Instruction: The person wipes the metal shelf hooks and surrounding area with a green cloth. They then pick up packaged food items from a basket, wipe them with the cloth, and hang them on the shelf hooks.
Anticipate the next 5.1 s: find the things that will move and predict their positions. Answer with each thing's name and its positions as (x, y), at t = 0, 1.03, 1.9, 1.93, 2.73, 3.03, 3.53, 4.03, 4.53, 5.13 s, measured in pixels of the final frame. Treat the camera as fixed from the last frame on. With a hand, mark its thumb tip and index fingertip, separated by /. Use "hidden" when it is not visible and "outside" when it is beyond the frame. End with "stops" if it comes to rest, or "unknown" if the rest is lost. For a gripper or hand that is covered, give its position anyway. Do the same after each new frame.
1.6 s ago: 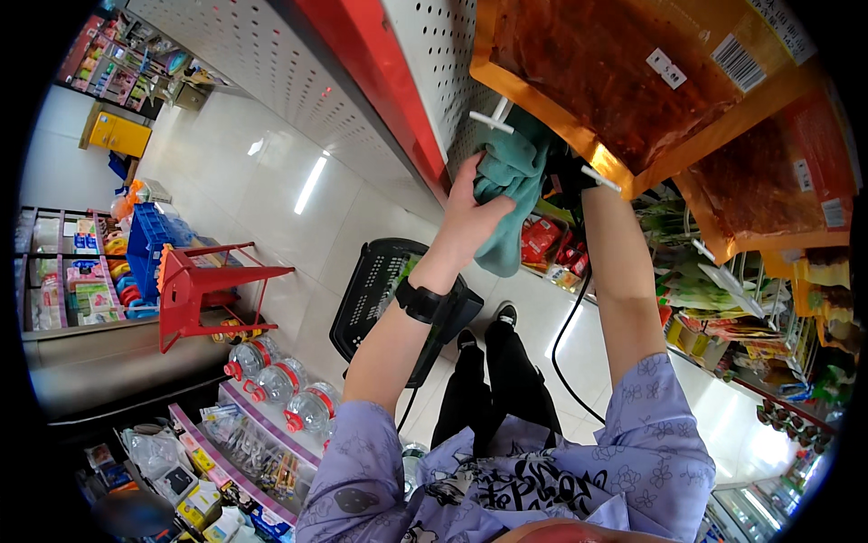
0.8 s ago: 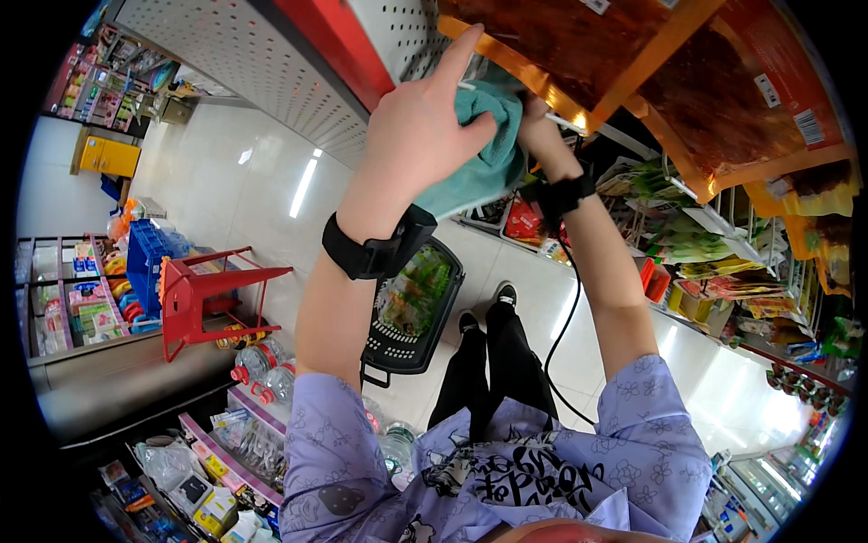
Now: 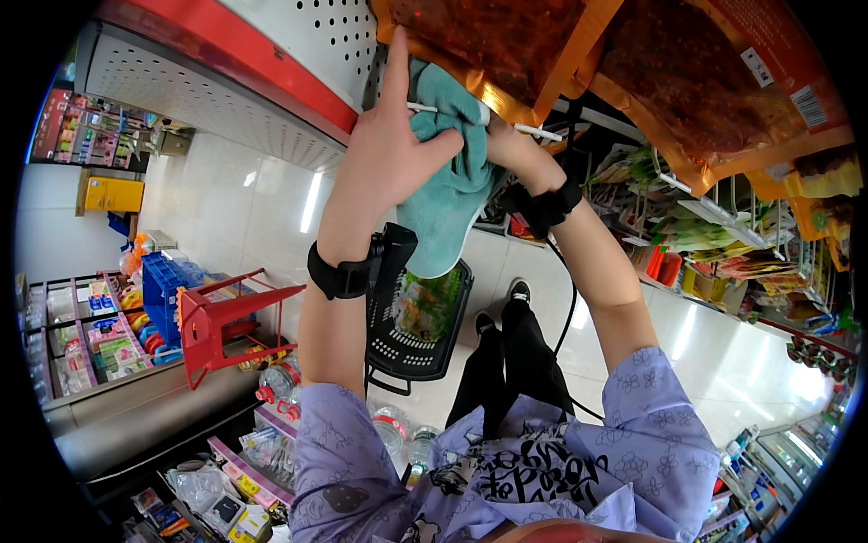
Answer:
green cloth: (448, 176) (516, 173) (537, 186) (541, 188) (549, 204) (573, 210) (564, 187) (577, 176) (588, 189) (599, 168)
left hand: (453, 132)/(401, 37) (494, 157)/(460, 115) (507, 159)/(471, 86) (512, 160)/(477, 80) (512, 194)/(488, 138) (559, 184)/(552, 161) (545, 127)/(534, 95) (554, 130)/(531, 86) (592, 158)/(611, 83) (607, 137)/(638, 52)
right hand: (442, 131)/(434, 90) (529, 75)/(533, 49) (544, 157)/(561, 121) (554, 163)/(574, 128) (561, 190)/(571, 171) (591, 161)/(604, 133) (601, 111)/(623, 91) (599, 113)/(628, 89) (586, 169)/(596, 141) (585, 147)/(610, 115)

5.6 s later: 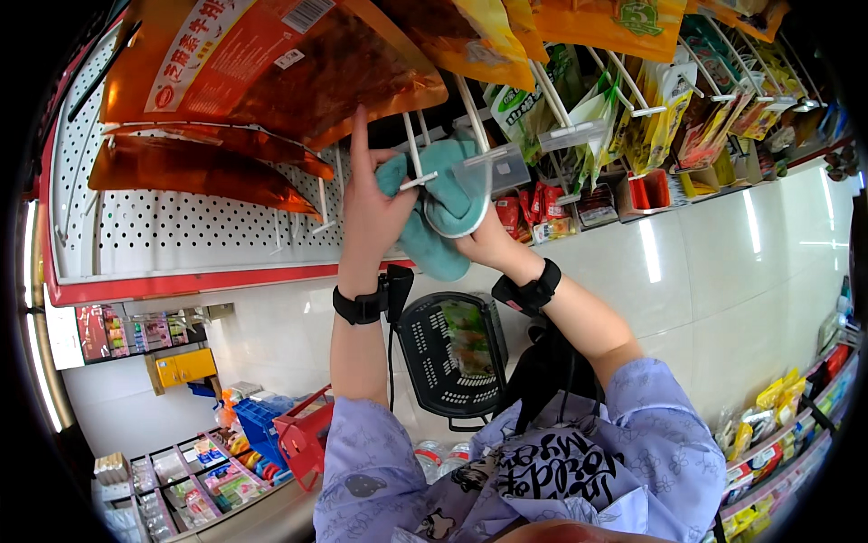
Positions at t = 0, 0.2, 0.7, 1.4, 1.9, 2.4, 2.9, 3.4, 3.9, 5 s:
green cloth: (437, 204) (440, 206) (454, 249) (401, 360) (439, 361) (487, 385) (497, 381) (483, 358) (487, 327) (495, 307)
left hand: (415, 177)/(359, 111) (422, 186)/(367, 120) (416, 222)/(396, 181) (383, 368)/(369, 366) (434, 404)/(418, 373) (485, 432)/(482, 427) (482, 434)/(479, 433) (463, 390)/(459, 390) (450, 366)/(452, 349) (452, 323)/(447, 318)
right hand: (436, 218)/(425, 185) (439, 222)/(420, 197) (481, 265)/(475, 226) (427, 386)/(380, 316) (416, 371)/(405, 347) (463, 347)/(478, 346) (518, 367)/(513, 365) (504, 357)/(491, 345) (508, 319)/(505, 310) (496, 289)/(490, 277)

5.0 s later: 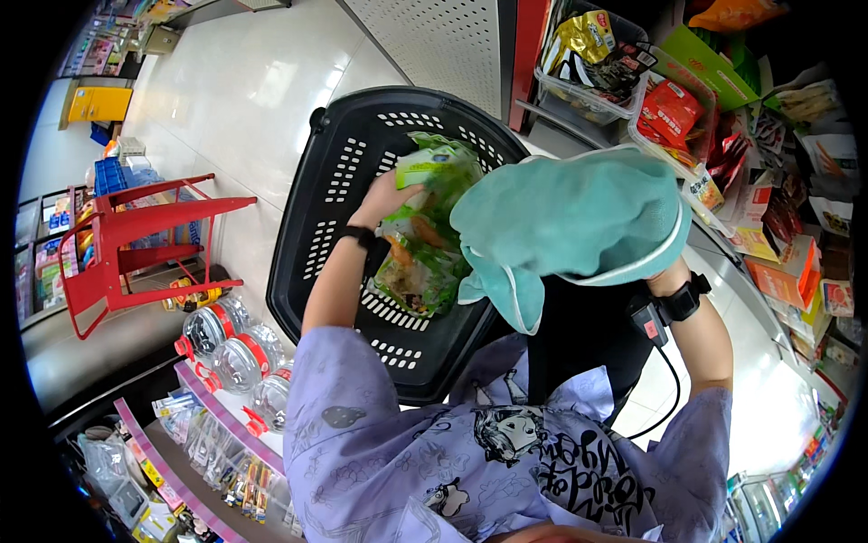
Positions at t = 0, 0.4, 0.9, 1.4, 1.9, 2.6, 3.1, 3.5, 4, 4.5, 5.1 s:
green cloth: (570, 224) (535, 181) (536, 216) (500, 252) (482, 247) hidden hidden hidden hidden hidden hidden
stack of green bamboo shoot packets: (437, 176) (375, 148) (374, 137) (395, 149) (368, 157) hidden hidden hidden hidden hidden hidden
left hand: (421, 188)/(416, 174) (346, 155)/(384, 139) (328, 154)/(373, 118) (390, 176)/(410, 111) (375, 180)/(465, 127) unknown
right hand: (615, 195)/(609, 163) (481, 221)/(479, 168) (506, 209)/(499, 157) (492, 259)/(491, 215) (466, 240)/(466, 195) unknown

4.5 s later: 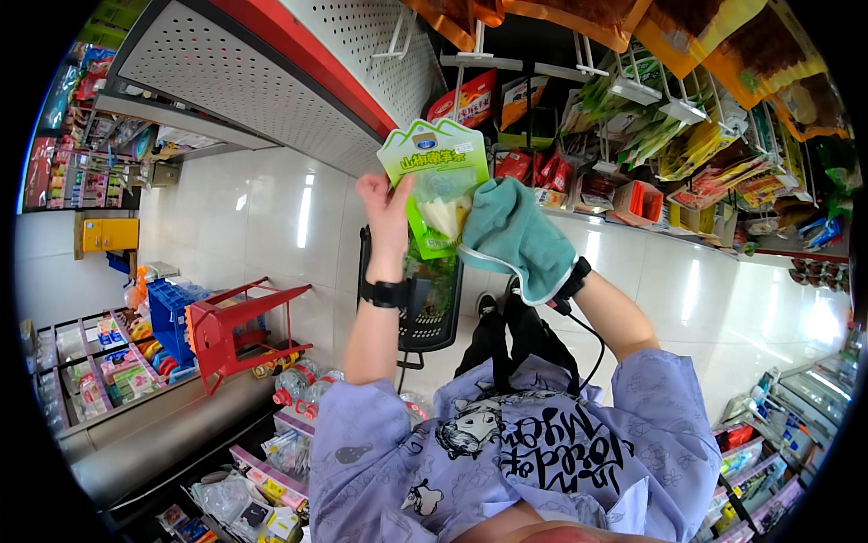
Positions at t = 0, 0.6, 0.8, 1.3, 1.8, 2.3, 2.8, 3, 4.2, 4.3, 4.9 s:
green cloth: (515, 238) (496, 170) (500, 157) (502, 153) (504, 140) (505, 124) (569, 230) (532, 264) (496, 258) stops
stack of green bamboo shoot packets: (437, 186) (404, 116) (404, 108) (411, 100) (416, 79) (429, 42) (435, 71) stops
left hand: (407, 179)/(385, 171) (408, 119)/(380, 94) (410, 115)/(378, 86) (411, 112)/(378, 85) (439, 108)/(387, 84) (467, 60)/(447, 28) (442, 120)/(430, 95) (396, 190)/(393, 181) (427, 241)/(416, 229) (428, 237)/(413, 226) (428, 234)/(409, 226)
right hand: (488, 218)/(486, 203) (478, 130)/(464, 134) (483, 112)/(470, 120) (478, 121)/(472, 117) (485, 98)/(477, 94) (487, 95)/(484, 88) (569, 189)/(555, 182) (549, 226)/(538, 222) (518, 246)/(515, 244) (521, 246)/(517, 244) (532, 244)/(527, 242)

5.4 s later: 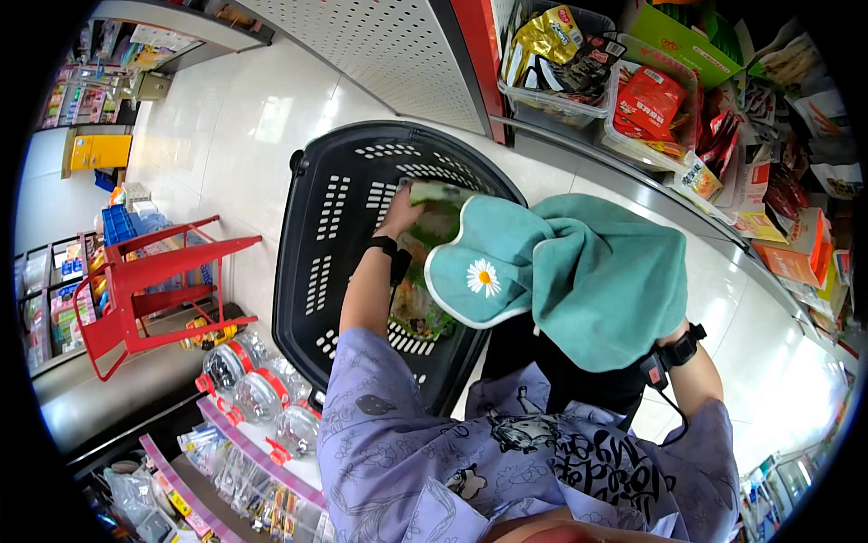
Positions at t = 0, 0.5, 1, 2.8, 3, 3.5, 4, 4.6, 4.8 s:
green cloth: (570, 274) (684, 346) hidden hidden hidden hidden hidden hidden hidden
green bamboo shoot packet: (437, 217) (336, 251) hidden hidden hidden outside hidden hidden hidden
green bamboo shoot packet: hidden (249, 183) hidden hidden hidden outside hidden hidden hidden
left hand: (432, 204)/(428, 184) (289, 238)/(289, 222) unknown
right hand: (656, 244)/(629, 233) (779, 197)/(669, 202) unknown

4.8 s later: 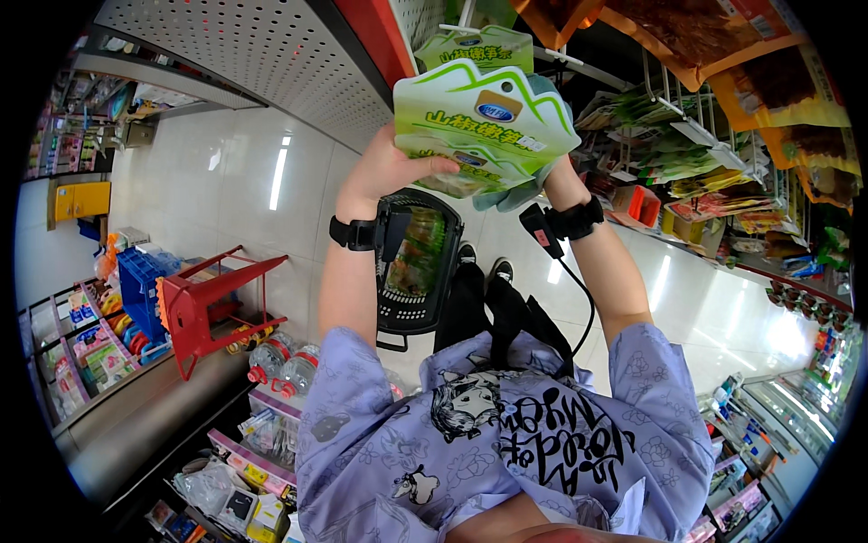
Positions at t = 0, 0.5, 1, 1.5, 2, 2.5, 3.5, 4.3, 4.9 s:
green cloth: (522, 193) (538, 104) (545, 123) (545, 127) (540, 117) (530, 98) (547, 206) (565, 223) (547, 136)
green bamboo shoot packet: (477, 54) (479, 71) (479, 82) (480, 84) (478, 83) (474, 70) (468, 21) stops
green bamboo shoot packet: (468, 170) (442, 197) (445, 204) (446, 211) (448, 219) (441, 217) (471, 179) (504, 203) (484, 115)
green bamboo shoot packet: (484, 125) (441, 147) (436, 156) (438, 160) (437, 166) (419, 158) (458, 123) (429, 154) (388, 195)
left hand: (451, 170)/(451, 127) (428, 194)/(424, 151) (428, 205)/(422, 163) (434, 210)/(427, 166) (435, 214)/(429, 171) (427, 208)/(417, 165) (479, 194)/(483, 174) (461, 205)/(456, 184) (393, 222)/(387, 201)
right hand: (492, 122)/(499, 109) (516, 85)/(514, 80) (523, 102)/(519, 98) (525, 111)/(519, 103) (520, 96)/(516, 89) (511, 87)/(517, 63) (526, 234)/(539, 201) (544, 205)/(545, 191) (518, 120)/(521, 111)

